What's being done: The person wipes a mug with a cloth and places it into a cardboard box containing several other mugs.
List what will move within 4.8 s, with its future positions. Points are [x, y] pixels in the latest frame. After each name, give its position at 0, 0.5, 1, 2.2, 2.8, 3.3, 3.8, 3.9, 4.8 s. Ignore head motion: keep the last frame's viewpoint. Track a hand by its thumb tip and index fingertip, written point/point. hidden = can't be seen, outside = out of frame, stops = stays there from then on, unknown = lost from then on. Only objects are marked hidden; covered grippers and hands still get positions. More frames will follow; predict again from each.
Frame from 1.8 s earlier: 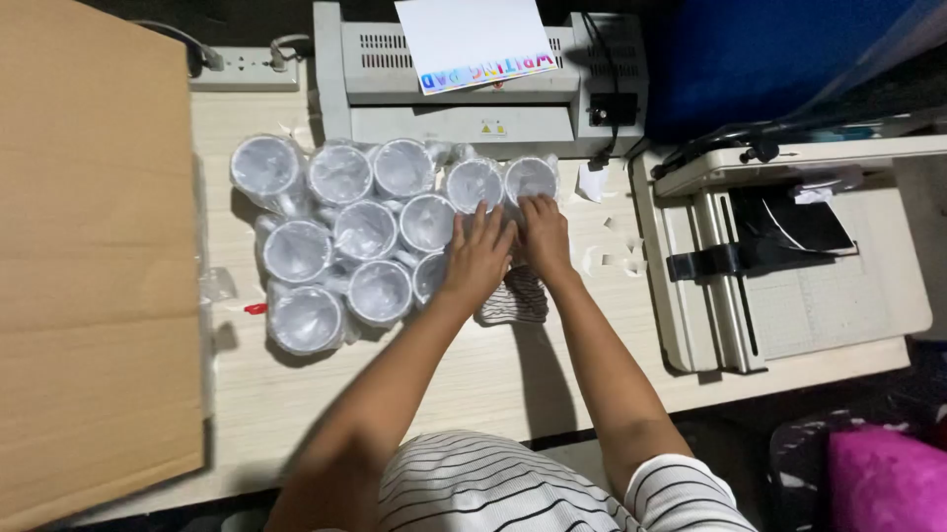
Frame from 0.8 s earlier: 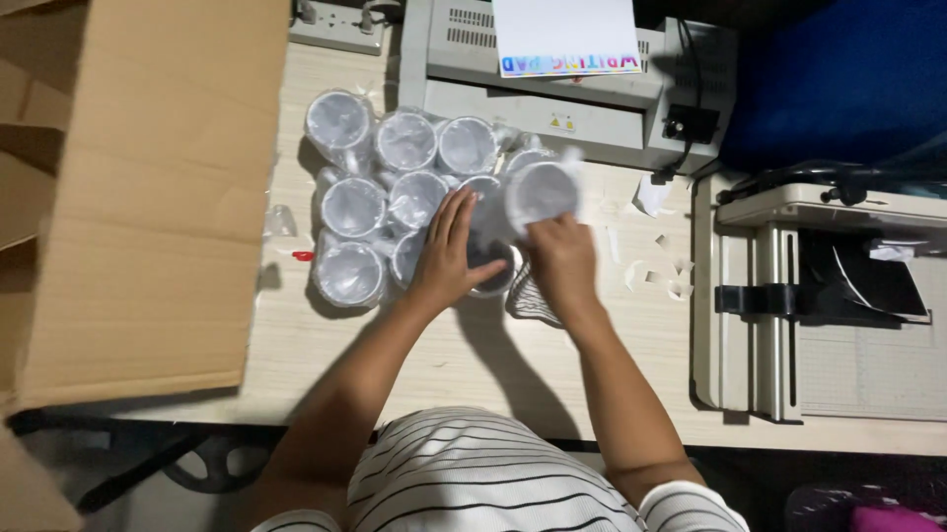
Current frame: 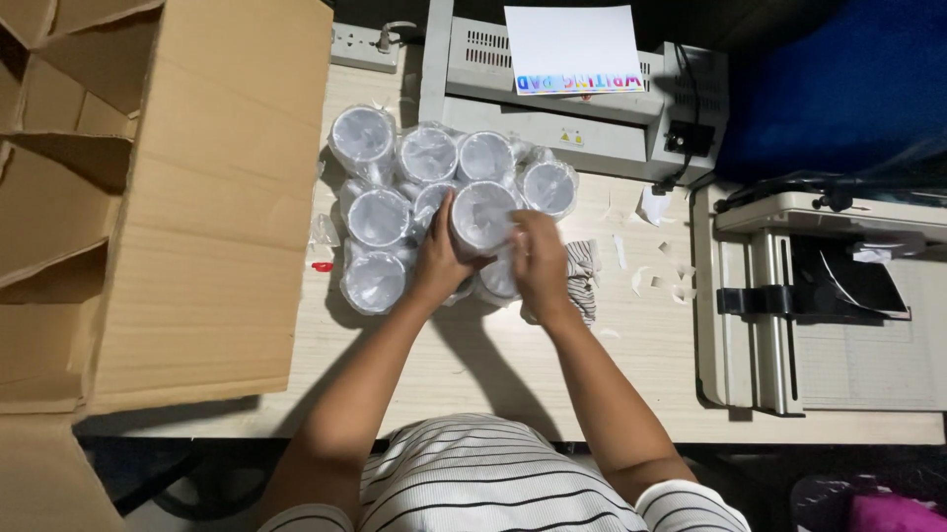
left hand: [492, 259]/[445, 190] [450, 250]/[446, 235] [455, 267]/[449, 235] [475, 275]/[453, 250] [460, 269]/[443, 240] [456, 263]/[444, 239] [463, 262]/[462, 254] [462, 261]/[460, 255] [477, 267]/[446, 220]
right hand: [512, 233]/[512, 217] [528, 232]/[531, 225] [527, 236]/[531, 222] [526, 185]/[522, 183] [531, 186]/[531, 179] [531, 211]/[523, 195] [540, 183]/[535, 176] [539, 184]/[534, 178] [517, 233]/[518, 221]

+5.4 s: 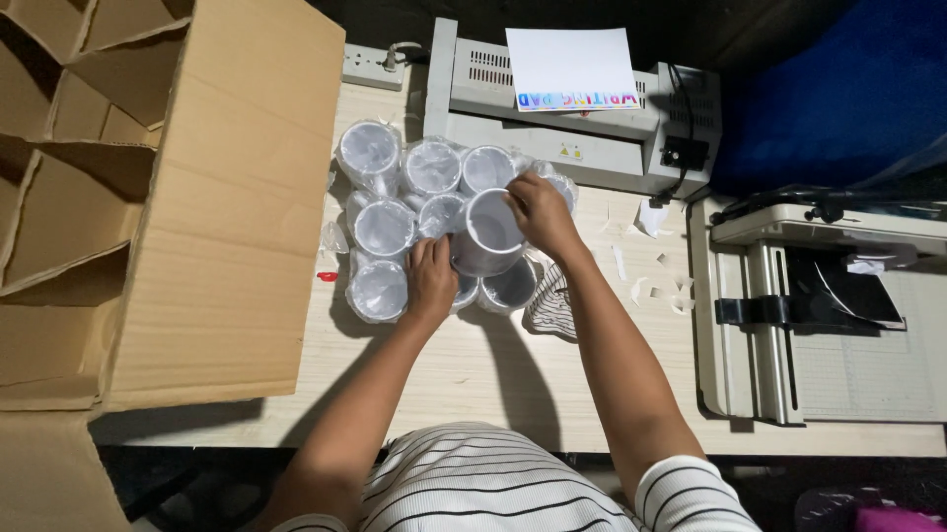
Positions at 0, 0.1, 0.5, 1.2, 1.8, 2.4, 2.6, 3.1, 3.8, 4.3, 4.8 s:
white ceramic mug: [490, 229] [498, 225] [555, 211] [494, 235] [497, 238] [490, 242] [476, 249] [488, 237] [530, 248] [562, 258] [573, 267]
clear plastic bag: [471, 250] [467, 243] [460, 192] [451, 163] [458, 158] stops
striped cloth: [552, 301] [552, 301] [552, 301] [552, 301] [574, 279] [538, 235] [492, 227] [486, 232] [545, 297] [559, 315] [586, 327]
left hand: [447, 263]/[446, 237] [445, 257]/[448, 231] [417, 214]/[415, 186] [443, 230]/[407, 189] [475, 280]/[449, 244] [475, 288]/[453, 255] [470, 296]/[445, 257] [465, 292]/[448, 261] [499, 220]/[517, 235] [541, 230]/[544, 215] [569, 269]/[533, 201]
right hand: [504, 199]/[507, 196] [527, 196]/[522, 189] [603, 186]/[593, 180] [510, 211]/[514, 211] [547, 306]/[577, 282] [563, 242]/[557, 242] [464, 285]/[489, 242] [471, 286]/[493, 271] [527, 318]/[521, 295] [610, 274]/[559, 254] [540, 332]/[553, 257]

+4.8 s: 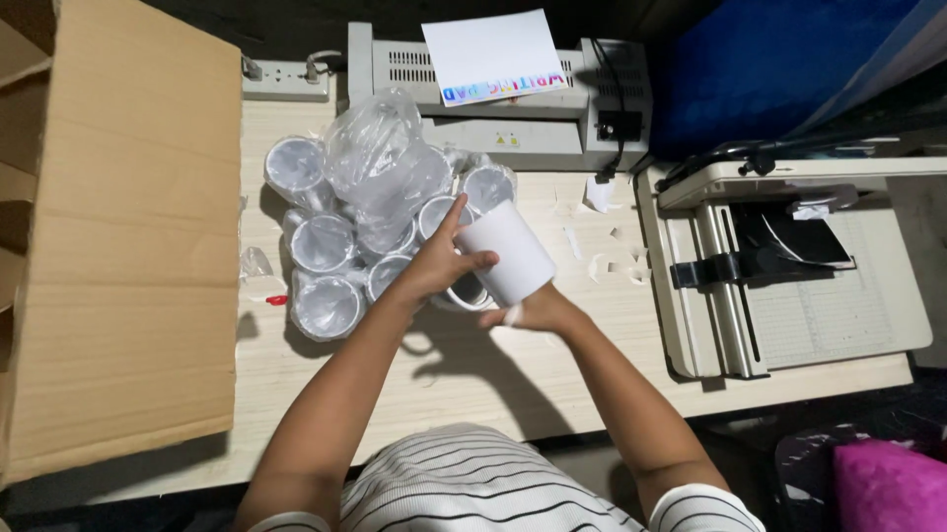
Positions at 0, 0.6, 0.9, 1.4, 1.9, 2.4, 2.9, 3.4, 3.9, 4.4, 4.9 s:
white ceramic mug: [506, 254] [495, 238] [487, 231] [490, 229] [498, 229] [500, 230] [464, 199] [473, 201] [490, 214] [506, 229] [511, 237]
striped cloth: [512, 313] [495, 304] [472, 298] [472, 298] [502, 294] [507, 293] [535, 259] [621, 217] [519, 266] [522, 286] [515, 298]
left hand: [498, 257]/[459, 195] [476, 230]/[463, 198] [443, 223]/[462, 215] [450, 228]/[465, 206] [465, 227]/[453, 176] [492, 225]/[481, 207] [421, 183]/[455, 192] [426, 184]/[461, 196] [477, 214]/[466, 195] [489, 236]/[483, 201] [481, 223]/[487, 198]
right hand: [482, 325]/[484, 247] [458, 301]/[469, 236] [528, 246]/[482, 228] [570, 234]/[482, 212] [554, 236]/[499, 218] [469, 283]/[476, 236] [556, 274]/[541, 237] [605, 245]/[599, 238] [458, 309]/[476, 249] [591, 230]/[500, 205] [573, 258]/[505, 217]

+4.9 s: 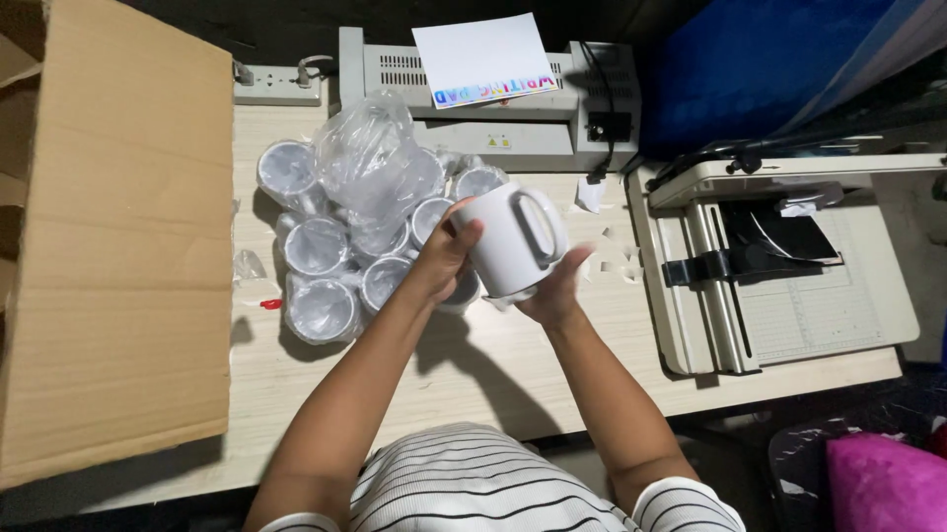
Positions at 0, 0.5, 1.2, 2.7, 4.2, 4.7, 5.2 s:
white ceramic mug: [506, 239] [503, 232] [490, 228] [484, 228] [499, 256] [511, 245] [501, 253]
striped cloth: [511, 299] hidden hidden [491, 289] [530, 203] [515, 317] [552, 208]
left hand: [476, 226]/[482, 201] [468, 220]/[467, 191] [459, 227]/[462, 205] [452, 226]/[457, 205] [455, 234]/[459, 223] [464, 221]/[457, 209] [521, 281]/[466, 212]
right hand: [568, 259]/[500, 220] [470, 291]/[481, 239] [475, 279]/[473, 235] [518, 247]/[484, 227] [523, 226]/[516, 240] [557, 217]/[516, 215] [558, 234]/[531, 218]

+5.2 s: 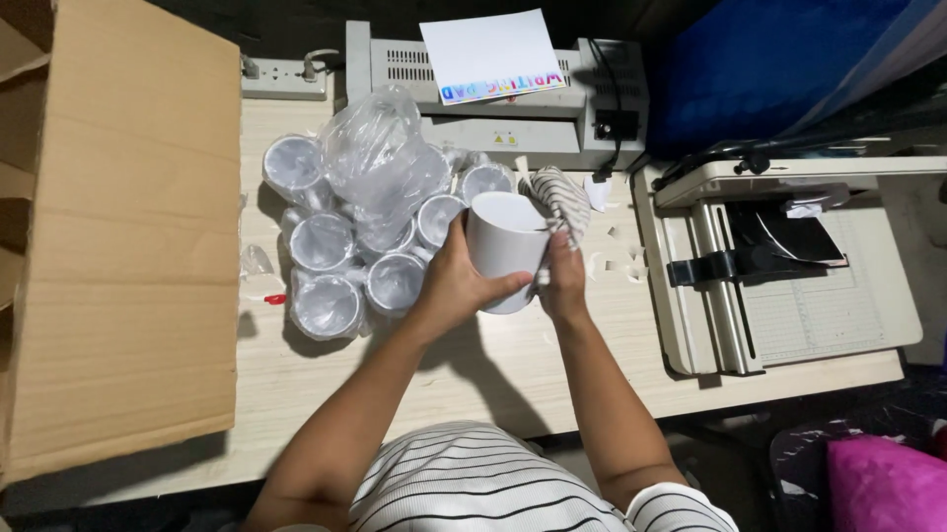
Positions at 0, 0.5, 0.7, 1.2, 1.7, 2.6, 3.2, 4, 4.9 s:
white ceramic mug: [506, 251] [503, 245] [513, 250] [489, 224] [492, 246] [464, 228] [504, 267] [526, 252] [513, 268]
striped cloth: [558, 207] [542, 257] [535, 287] [546, 238] [528, 261] [586, 221] [520, 214] [556, 242] [557, 213]
left hand: [527, 280]/[472, 210] [517, 277]/[464, 202] [522, 290]/[476, 200] [512, 254]/[462, 199] [498, 275]/[472, 206] [441, 234]/[458, 225] [470, 272]/[488, 234] [488, 276]/[493, 213] [453, 219]/[478, 235]
right hand: [564, 232]/[536, 217] [579, 240]/[530, 222] [587, 212]/[525, 212] [525, 262]/[510, 241] [543, 212]/[518, 215] [621, 212]/[589, 196] [556, 220]/[520, 213] [586, 209]/[537, 199] [593, 203]/[567, 221]

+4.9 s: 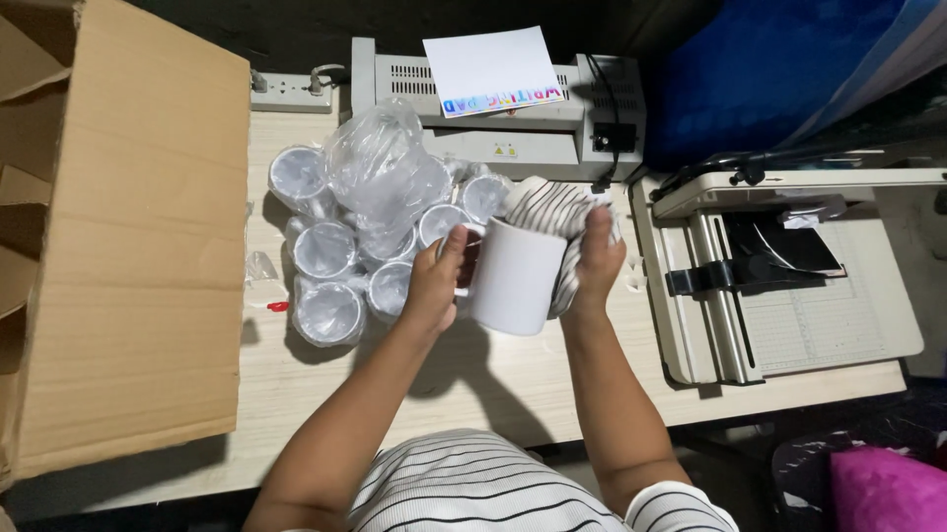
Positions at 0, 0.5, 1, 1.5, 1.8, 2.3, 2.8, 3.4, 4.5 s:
white ceramic mug: [516, 276] [488, 258] [492, 222] [482, 220] [494, 227] [498, 230] [497, 218] [522, 241] [514, 243]
striped cloth: [559, 222] [502, 332] [523, 288] [544, 243] [557, 251] [560, 246] [535, 262] [502, 302] hidden
left hand: [458, 228]/[482, 244] [438, 228]/[455, 238] [484, 236]/[461, 200] [435, 208]/[486, 211] [446, 214]/[503, 220] [457, 225]/[500, 221] [487, 240]/[473, 213] [499, 255]/[482, 210] [469, 231]/[469, 210]
right hand: [594, 212]/[569, 230] [540, 235]/[498, 231] [541, 219]/[511, 238] [545, 253]/[537, 245] [585, 221]/[561, 220] [575, 219]/[555, 231] [511, 270]/[501, 249] [526, 275]/[511, 243] [491, 291]/[493, 262]

